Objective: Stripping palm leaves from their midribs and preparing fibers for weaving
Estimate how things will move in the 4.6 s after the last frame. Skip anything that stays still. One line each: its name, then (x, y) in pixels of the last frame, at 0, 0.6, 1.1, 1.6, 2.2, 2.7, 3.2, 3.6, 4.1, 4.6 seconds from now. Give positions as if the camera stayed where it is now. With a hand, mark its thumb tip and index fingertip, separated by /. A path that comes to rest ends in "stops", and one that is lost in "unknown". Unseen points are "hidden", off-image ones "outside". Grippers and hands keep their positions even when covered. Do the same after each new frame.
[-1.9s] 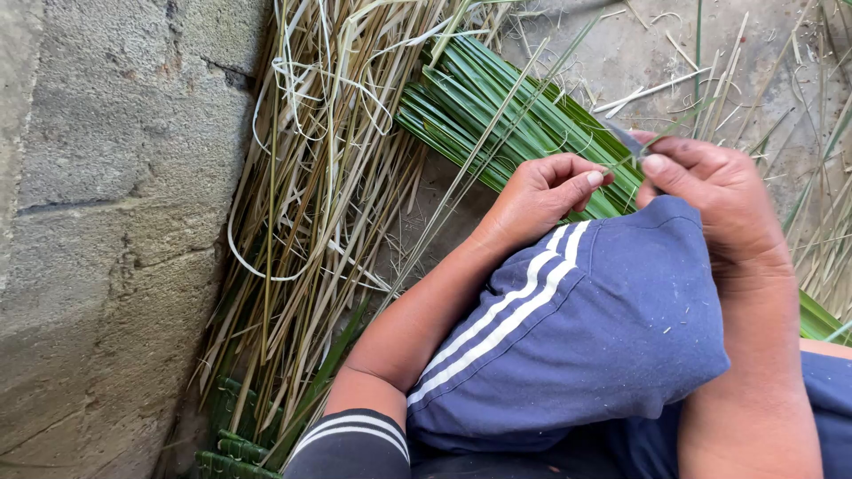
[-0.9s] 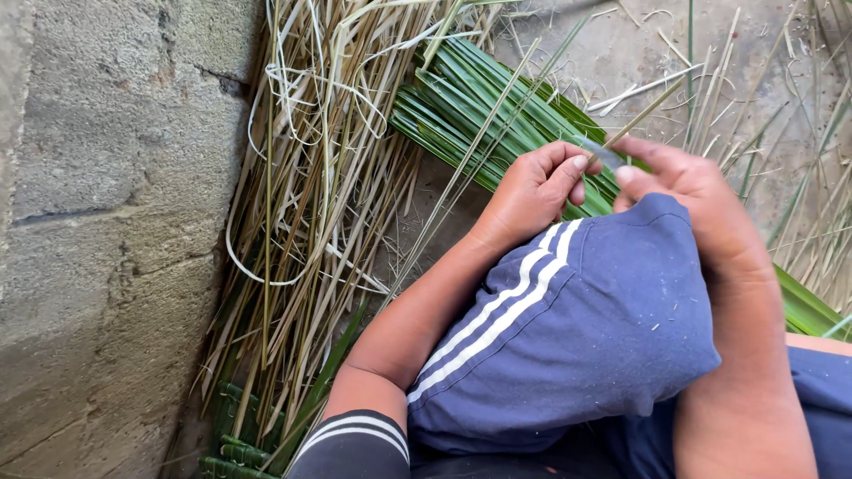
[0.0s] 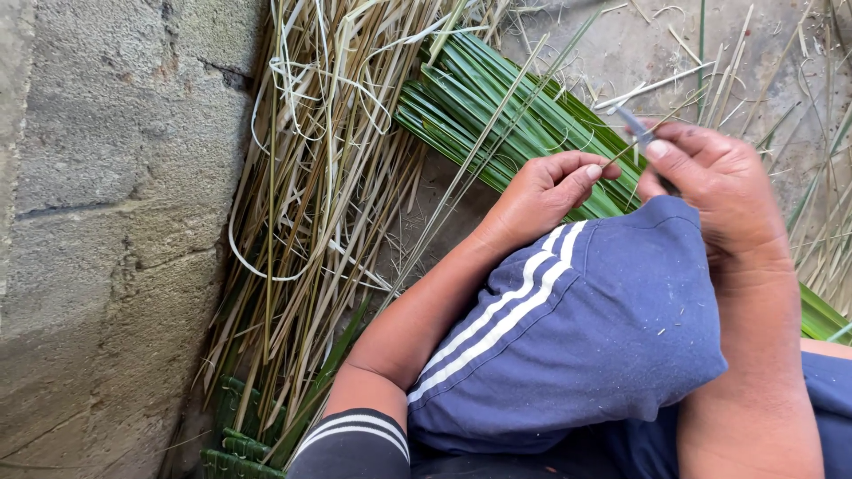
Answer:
small curved knife with wooden handle: (655, 154) (612, 163) (699, 191) (765, 183) (611, 161) (623, 153) (700, 184) (832, 185) (622, 155) (715, 182)
thin green-yellow plant strip: (612, 162) (605, 158) (613, 162) (603, 156) (605, 152) (600, 158) (608, 164) (582, 178) (601, 162) (613, 166)
left hand: (596, 172)/(614, 175) (592, 166)/(606, 167) (597, 175)/(609, 178) (585, 166)/(601, 177) (587, 163)/(599, 172) (589, 167)/(597, 176) (592, 173)/(606, 184) (566, 186)/(578, 197) (586, 171)/(598, 182) (599, 181)/(618, 164)
right hand: (657, 153)/(644, 129) (621, 182)/(598, 150) (676, 143)/(655, 121) (774, 114)/(760, 83) (619, 173)/(599, 141) (633, 158)/(624, 149) (687, 125)/(679, 126) outside/(830, 66) (637, 171)/(623, 156) (729, 138)/(724, 114)

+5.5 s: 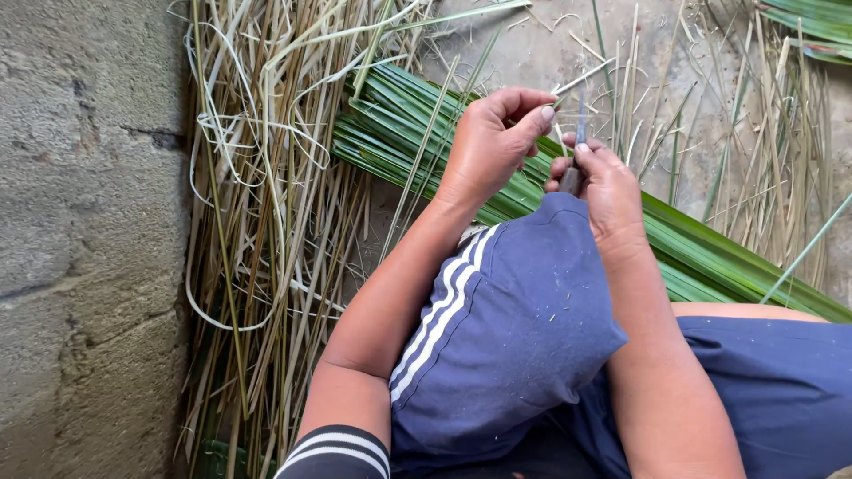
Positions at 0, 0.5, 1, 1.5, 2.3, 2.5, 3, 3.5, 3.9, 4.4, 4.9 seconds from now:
small curved knife with wooden handle: (576, 162) (566, 123) (541, 114) (536, 114) (564, 145) (526, 111) (496, 124) (488, 129) (484, 126) (490, 133) (471, 136)
thin green-yellow plant strip: (556, 120) (561, 102) (565, 107) (564, 108) (560, 111) (551, 110) (550, 115) (548, 119) (551, 122) (538, 117) (538, 120)
left hand: (549, 113)/(554, 99) (553, 109)/(559, 91) (559, 111)/(564, 102) (555, 113)/(562, 116) (551, 123)/(555, 114) (541, 115)/(548, 114) (539, 122)/(547, 127) (541, 125)/(545, 134) (544, 126)/(542, 139) (531, 120)/(538, 120) (534, 128)/(542, 127)
right hand: (580, 148)/(572, 138) (587, 132)/(596, 91) (575, 133)/(579, 83) (571, 140)/(569, 93) (613, 97)/(623, 54) (570, 140)/(575, 83) (560, 146)/(556, 97) (561, 149)/(557, 109) (564, 143)/(559, 111) (562, 155)/(562, 96) (559, 150)/(551, 103)

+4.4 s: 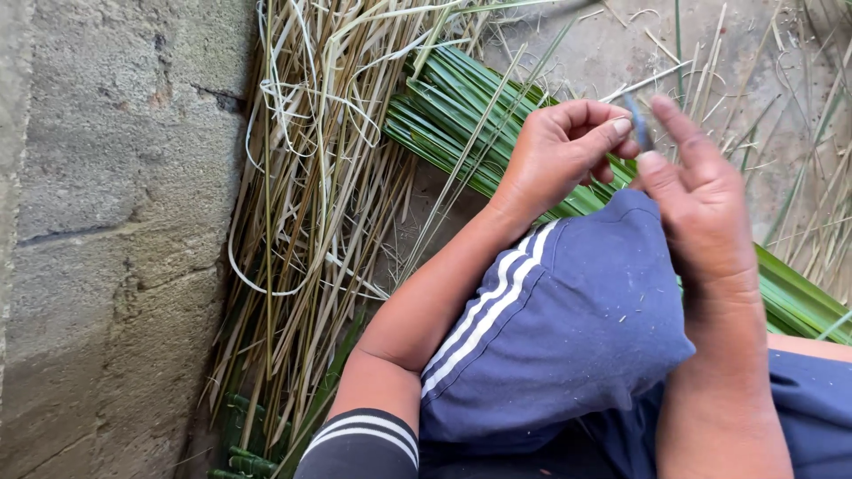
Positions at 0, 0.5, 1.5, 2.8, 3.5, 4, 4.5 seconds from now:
small curved knife with wooden handle: (646, 144) (630, 145) (612, 171) (776, 133) (743, 246) stops
thin green-yellow plant strip: (630, 124) (630, 128) (594, 72) (559, 131) hidden hidden hidden
left hand: (622, 126)/(627, 126) (624, 135)/(632, 135) (585, 91)/(599, 72) (555, 134)/(565, 120) (592, 139)/(582, 104) (743, 188)/(753, 142) (827, 344)/(805, 285)
right hand: (648, 169)/(659, 104) (646, 162)/(647, 110) (608, 185)/(591, 187) (756, 155)/(763, 147) unknown

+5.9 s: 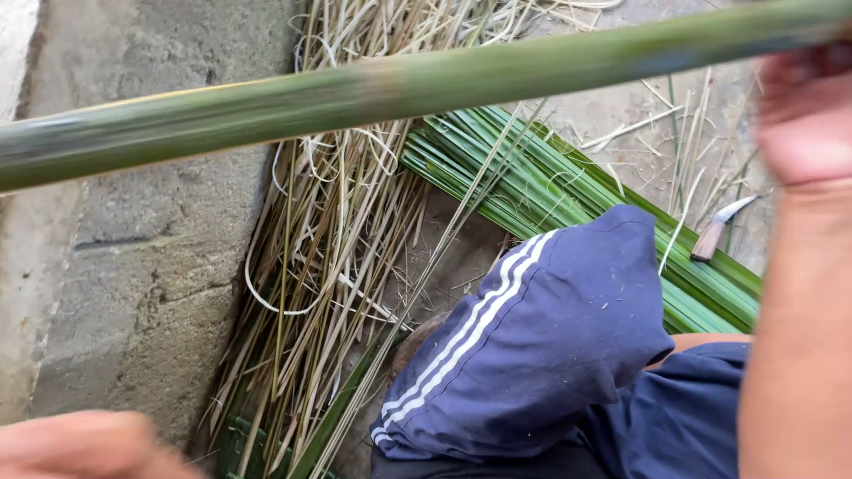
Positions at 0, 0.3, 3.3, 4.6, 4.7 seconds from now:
small curved knife with wooden handle: (718, 226) (718, 226) (718, 226) (738, 206) (739, 219)
long green split bamboo slat: (413, 85) (501, 156) hidden hidden hidden
left hand: (123, 298)/(96, 290) (575, 205)/(537, 102) unknown
right hand: outside/(843, 36) (446, 201)/(418, 194) (754, 236)/(755, 227) (709, 252)/(719, 243) (721, 256)/(721, 252)

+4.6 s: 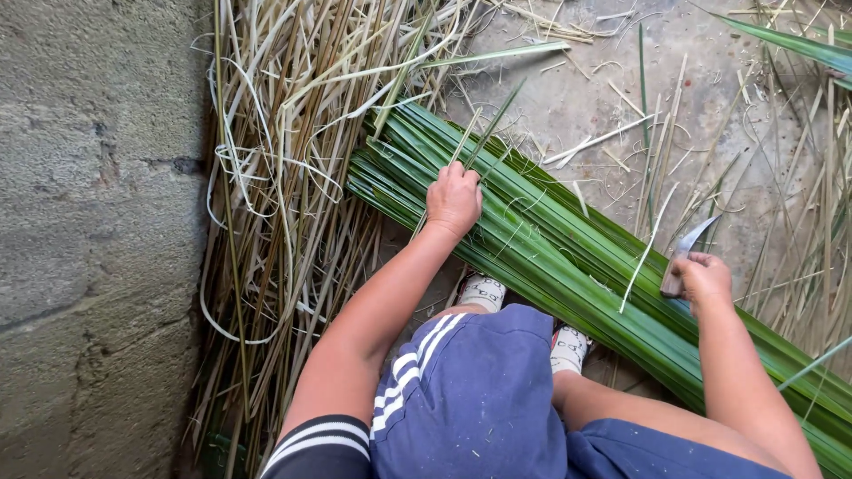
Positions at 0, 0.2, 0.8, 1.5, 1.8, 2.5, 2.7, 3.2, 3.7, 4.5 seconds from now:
small curved knife with wooden handle: (682, 254) (682, 268) (671, 250) (646, 279) (600, 219) (563, 205) (565, 206) (557, 208) (556, 215) (564, 208)
thin green-yellow plant strip: hidden (486, 177) (505, 200) (511, 203) (523, 218) (537, 217) (540, 220) (537, 219) (534, 225) (530, 220)
left hand: (476, 187)/(472, 181) (482, 189)/(481, 185) (502, 217)/(507, 194) (507, 216)/(516, 194) (511, 237)/(528, 205) (525, 232)/(534, 215) (529, 233)/(538, 217) (524, 233)/(534, 218) (520, 235)/(530, 223) (518, 229)/(532, 213)
right hand: (680, 268)/(693, 255) (694, 272)/(693, 267) (660, 253)/(689, 239) (645, 262)/(634, 275) (586, 223)/(615, 234) (557, 217)/(572, 208) (556, 220)/(576, 220) (553, 222)/(582, 228) (556, 223)/(596, 231) (556, 225)/(586, 221)

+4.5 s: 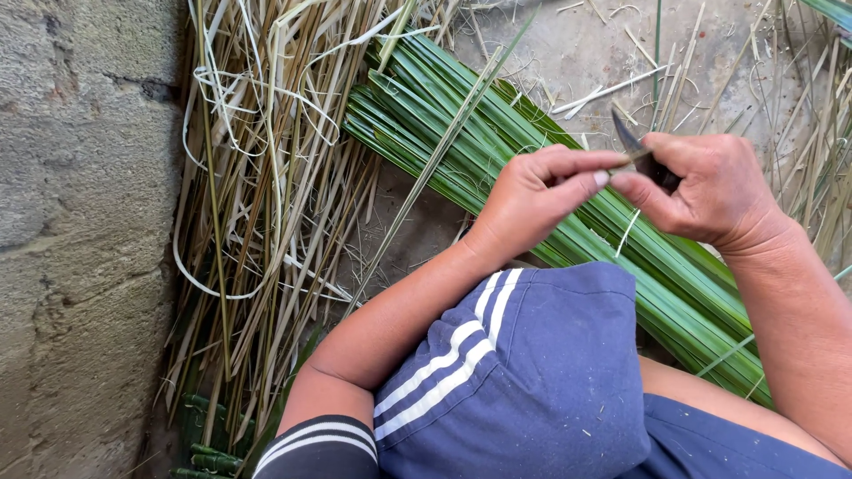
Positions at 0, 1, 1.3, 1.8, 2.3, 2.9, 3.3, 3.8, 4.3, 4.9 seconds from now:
small curved knife with wooden handle: (646, 160) (627, 231) stops
thin green-yellow plant strip: (599, 173) (584, 154) (588, 149) (585, 134) (655, 88) (674, 85) (678, 109) (667, 118) (628, 125) (629, 136)
left hand: (595, 179)/(615, 162) (589, 148)/(616, 118) (586, 152)/(616, 121) (581, 144)/(606, 112) (645, 107)/(681, 56) (661, 101)/(693, 60) (730, 34)/(715, 84) (742, 24)/(753, 51) outside/(629, 67) outside/(631, 62)
right hand: (621, 182)/(654, 179) (669, 133)/(649, 112) (652, 118)/(658, 102) (626, 138)/(646, 132) (717, 85)/(745, 80) (715, 104)/(749, 107) (757, 103)/(795, 96) (724, 113)/(767, 113) (770, 134)/(783, 114) (634, 153)/(638, 129)

